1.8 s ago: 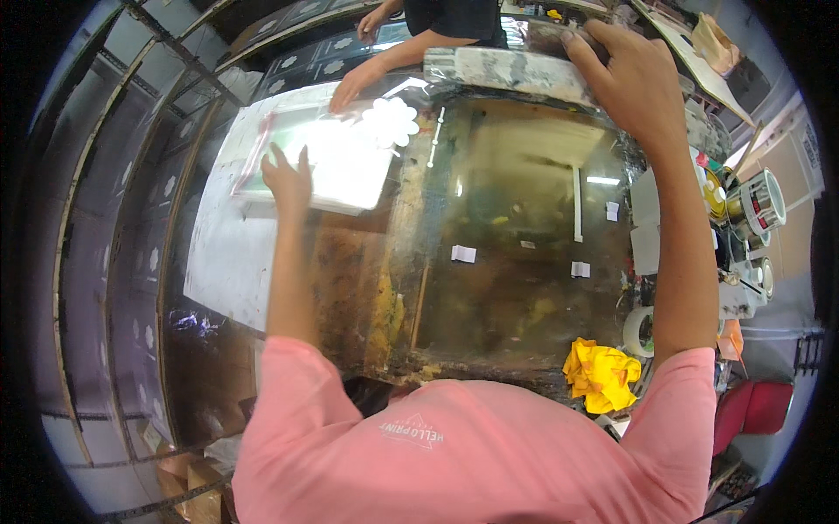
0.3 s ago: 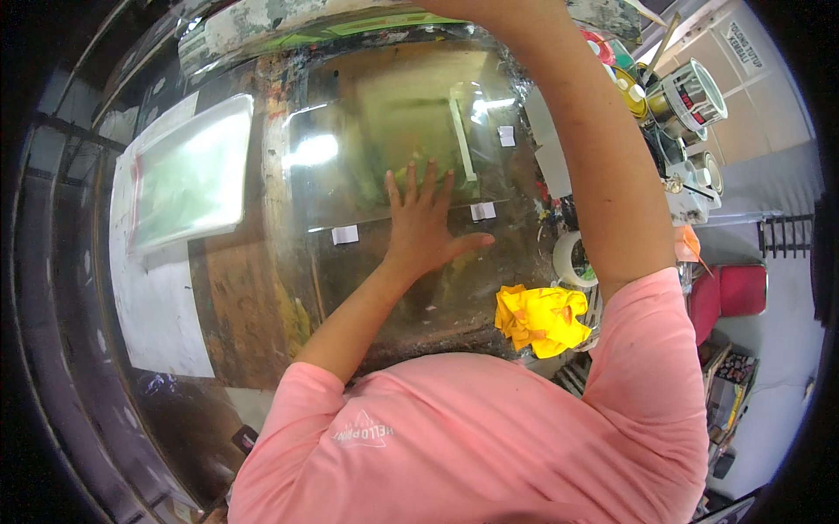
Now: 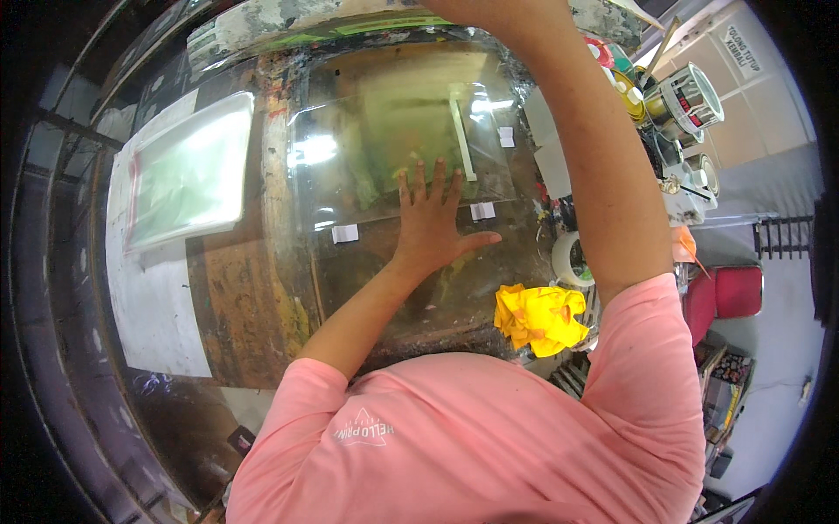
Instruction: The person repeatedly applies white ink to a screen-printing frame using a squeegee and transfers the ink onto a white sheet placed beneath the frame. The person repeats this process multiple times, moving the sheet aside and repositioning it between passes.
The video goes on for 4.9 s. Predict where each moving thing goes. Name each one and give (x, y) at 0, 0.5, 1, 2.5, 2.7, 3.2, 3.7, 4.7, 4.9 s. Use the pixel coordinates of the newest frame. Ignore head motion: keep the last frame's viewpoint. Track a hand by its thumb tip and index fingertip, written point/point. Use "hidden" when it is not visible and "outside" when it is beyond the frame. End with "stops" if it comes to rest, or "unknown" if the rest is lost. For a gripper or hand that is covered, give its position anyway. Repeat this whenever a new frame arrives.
screen-printing frame: (367, 18) (391, 57) (409, 127) (414, 129) (414, 103) (407, 6) (363, 7) (374, 26) (378, 22)
wooden squeegee: hidden hidden (423, 162) (431, 195) (433, 90) (421, 21) outside outside outside
clear plastic sheet: (404, 151) (383, 204) (383, 204) (383, 204) (383, 204) (408, 145) (268, 116) (104, 134) (104, 134)
clear plastic sheet: hidden hidden hidden hidden hidden hidden hidden (181, 178) (230, 159)
left hand: (494, 241)/(454, 170) (342, 146)/(291, 110) (359, 216)/(318, 182) (361, 231)/(302, 193) (319, 175)/(255, 151) (327, 201)/(316, 190) (185, 164)/(185, 160) (200, 178)/(200, 183) (284, 172)/(274, 171)
right hand: outside (382, 6)/outside (411, 174)/(421, 144) (403, 199)/(428, 174) (384, 105)/(422, 82) outside outside outside outside

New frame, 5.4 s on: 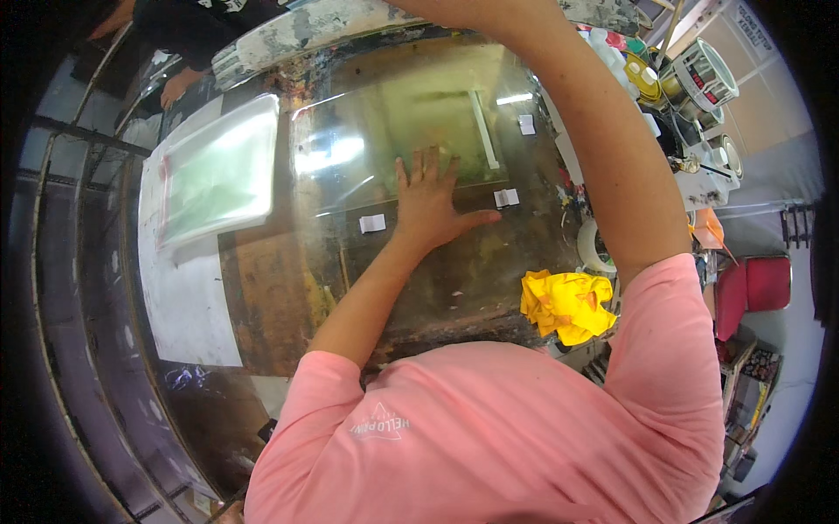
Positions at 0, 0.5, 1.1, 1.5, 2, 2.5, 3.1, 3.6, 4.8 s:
screen-printing frame: (380, 21) (378, 30) (381, 35) (367, 45) (423, 123) (432, 123) (430, 120) (433, 107) (375, 31)
wooden squeegee: hidden hidden hidden hidden (453, 162) (438, 114) (439, 108) (456, 137) outside
clear plastic sheet: (400, 147) (421, 149) (425, 148) (419, 147) hidden hidden hidden (426, 207) (281, 141)
left hand: (495, 219)/(451, 155) (522, 227)/(482, 158) (524, 223)/(489, 160) (504, 200)/(465, 154) (396, 225)/(352, 189) (406, 250)/(349, 201) (404, 242)/(340, 199) (365, 191)/(304, 166) (198, 190)/(204, 190)
right hand: outside outside outside outside (432, 177)/(443, 164) (415, 135)/(417, 112) (412, 127)/(420, 108) (418, 151)/(437, 126) outside

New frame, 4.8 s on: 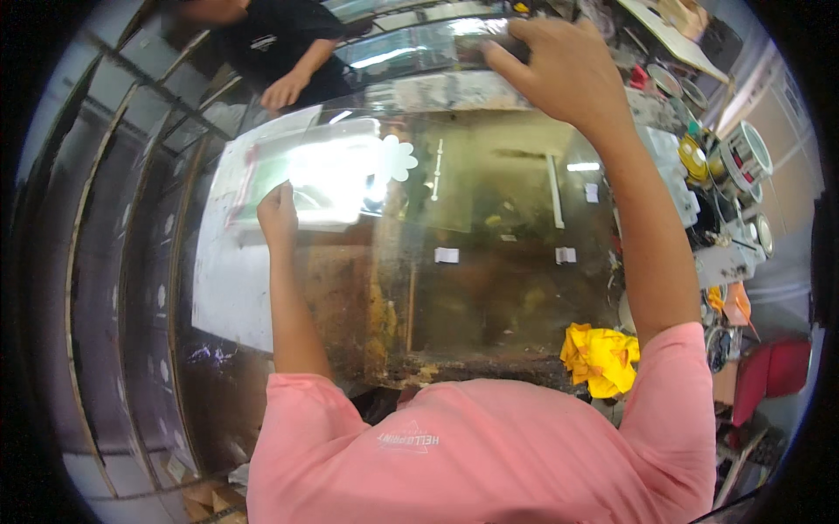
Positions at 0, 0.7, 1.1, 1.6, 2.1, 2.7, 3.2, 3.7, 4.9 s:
screen-printing frame: (492, 92) (514, 105) (532, 116) (530, 111) (535, 110) (510, 69) (491, 78) (489, 86) (509, 172)
wooden squeegee: (518, 50) (524, 67) (517, 80) (522, 74) (538, 76) (512, 33) hidden hidden (525, 246)
clear plastic sheet: (380, 162) (269, 184) (269, 184) (269, 184) (269, 184) hidden hidden hidden hidden
clear plastic sheet: hidden hidden hidden (298, 174) (300, 173) (439, 185) (502, 191) (503, 196) hidden
left hand: (287, 184)/(292, 185) (334, 203)/(320, 188) (363, 248)/(347, 234) (343, 201)/(325, 184) (334, 189)/(329, 182) (521, 224)/(498, 198) (549, 278)/(518, 217) (551, 284)/(522, 224) (471, 280)/(428, 231)
right hand: (491, 50)/(519, 38) (502, 70)/(531, 62) (482, 76)/(511, 72) (482, 72)/(512, 71) (494, 74)/(524, 70) (487, 25)/(523, 31) (484, 14)/(526, 19) (484, 15)/(526, 21) (506, 264)/(510, 240)

